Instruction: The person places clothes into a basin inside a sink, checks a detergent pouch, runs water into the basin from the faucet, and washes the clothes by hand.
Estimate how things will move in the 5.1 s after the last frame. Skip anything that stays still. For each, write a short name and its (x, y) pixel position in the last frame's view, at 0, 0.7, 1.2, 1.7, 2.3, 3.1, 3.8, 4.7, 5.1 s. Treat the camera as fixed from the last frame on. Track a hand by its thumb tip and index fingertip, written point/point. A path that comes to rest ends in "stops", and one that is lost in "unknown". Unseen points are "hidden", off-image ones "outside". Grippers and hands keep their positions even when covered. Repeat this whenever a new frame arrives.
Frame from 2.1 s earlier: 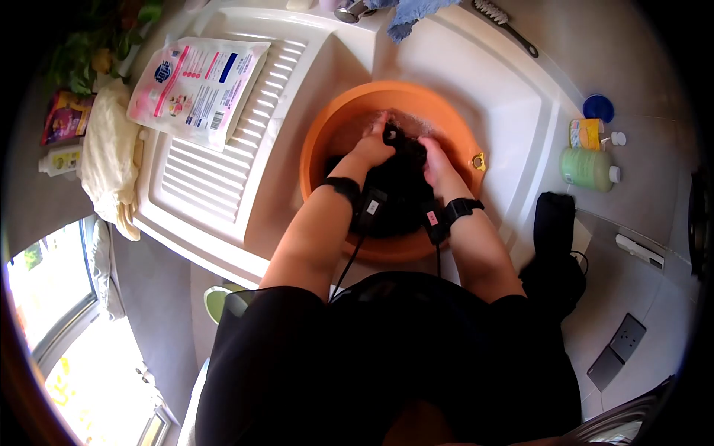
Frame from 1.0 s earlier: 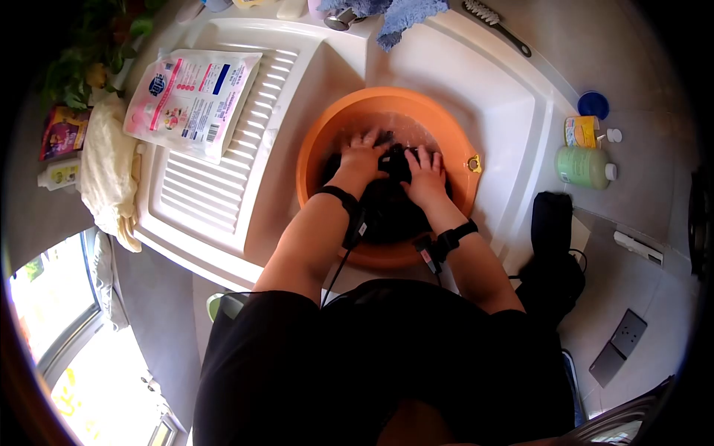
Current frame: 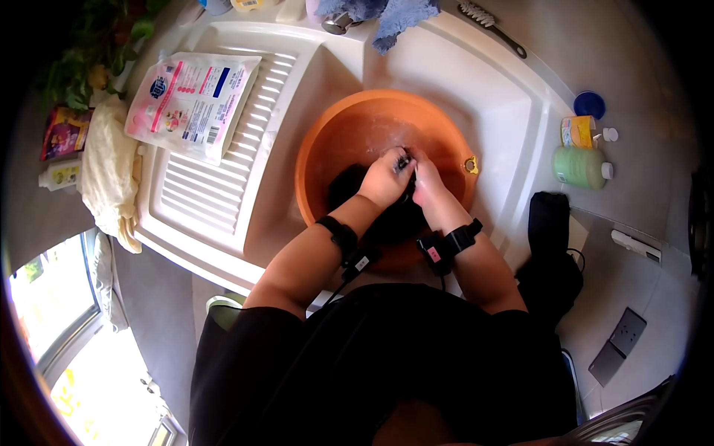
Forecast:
wet black garment: (390, 203) (386, 198) (393, 194) (387, 203) (386, 200) (384, 204) (387, 200) (382, 207) (383, 191)
left hand: (414, 165)/(407, 154) (383, 172)/(385, 145) (400, 168)/(380, 129) (407, 163)/(399, 156) (381, 170)/(371, 140) (407, 159)/(401, 156) (388, 172)/(381, 136) (400, 163)/(393, 158) (380, 159)/(366, 125)
right hand: (414, 148)/(403, 148) (401, 189)/(398, 170) (423, 152)/(414, 149) (410, 155)/(397, 153) (404, 174)/(423, 149) (406, 152)/(391, 154) (409, 176)/(423, 159) (399, 160)/(386, 159) (411, 157)/(425, 148)

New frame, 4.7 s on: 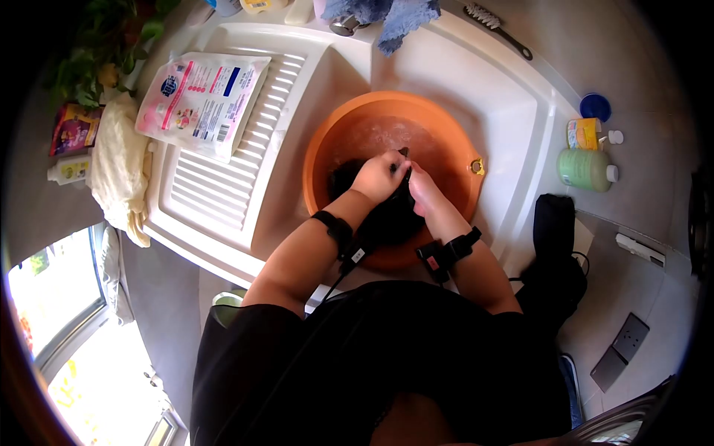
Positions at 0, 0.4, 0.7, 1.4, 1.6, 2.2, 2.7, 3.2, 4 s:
wet black garment: (388, 206) (390, 190) (394, 194) (401, 192) (403, 201) (387, 186) (390, 196) (385, 195) (392, 177)
left hand: (406, 163)/(400, 158) (387, 160)/(373, 126) (392, 173)/(387, 137) (407, 162)/(392, 144) (424, 183)/(411, 149) (379, 148)/(377, 137) (393, 178)/(394, 168) (340, 172)/(336, 160) (381, 188)/(386, 144)
right hand: (406, 161)/(393, 160) (418, 158)/(433, 149) (414, 172)/(435, 153) (426, 156)/(423, 158) (428, 151)/(411, 151) (416, 169)/(415, 150) (411, 206)/(421, 166) (440, 194)/(446, 176) (404, 193)/(417, 158)

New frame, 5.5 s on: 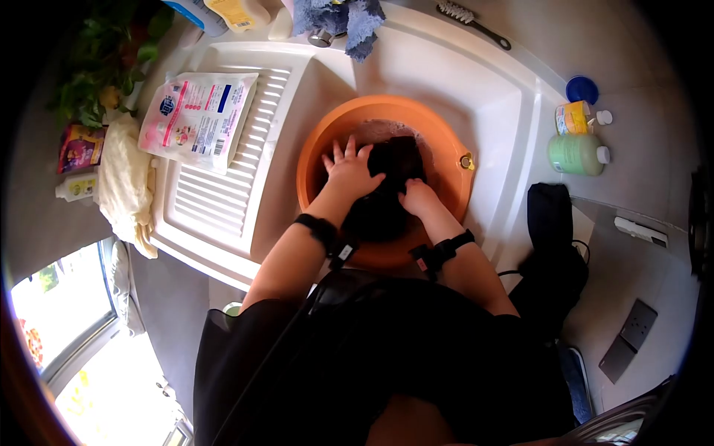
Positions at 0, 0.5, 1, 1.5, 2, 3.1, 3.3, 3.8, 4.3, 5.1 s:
wet black garment: (385, 192) (389, 197) (392, 207) (378, 194) (384, 202) (384, 195) (387, 198) (395, 205) (385, 206) (393, 187)
left hand: (381, 184)/(371, 149) (386, 178)/(396, 155) (418, 187)/(408, 166) (366, 151)/(360, 145) (381, 178)/(375, 143) (381, 174)/(372, 138) (384, 190)/(381, 151) (417, 183)/(402, 144) (392, 160)/(388, 156) (385, 170)/(387, 137)
right hand: (402, 196)/(406, 181) (406, 188)/(416, 166) (426, 154)/(405, 157) (407, 157)/(415, 150) (403, 176)/(416, 160) (405, 166)/(427, 139) (399, 185)/(414, 153) (416, 153)/(393, 154) (400, 157)/(391, 158) (420, 156)/(422, 153)

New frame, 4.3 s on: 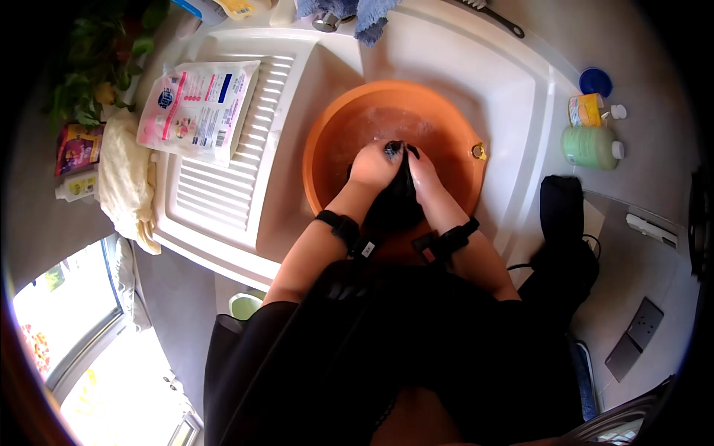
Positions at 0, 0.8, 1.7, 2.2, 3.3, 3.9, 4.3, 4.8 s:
wet black garment: (395, 196) (402, 176) (393, 186) (399, 181) (408, 208) (406, 216) (387, 217) (379, 209)
left hand: (402, 149)/(398, 145) (393, 159)/(395, 125) (390, 155)/(382, 148) (408, 180)/(395, 137) (429, 180)/(419, 170) (404, 237)/(412, 177) (382, 214)/(398, 168) (372, 190)/(386, 143)
right hand: (410, 146)/(401, 146) (430, 144)/(431, 141) (407, 149)/(400, 151) (414, 162)/(422, 140) (429, 153)/(413, 151) (461, 195)/(441, 171) (463, 216)/(441, 186) (404, 231)/(427, 200)

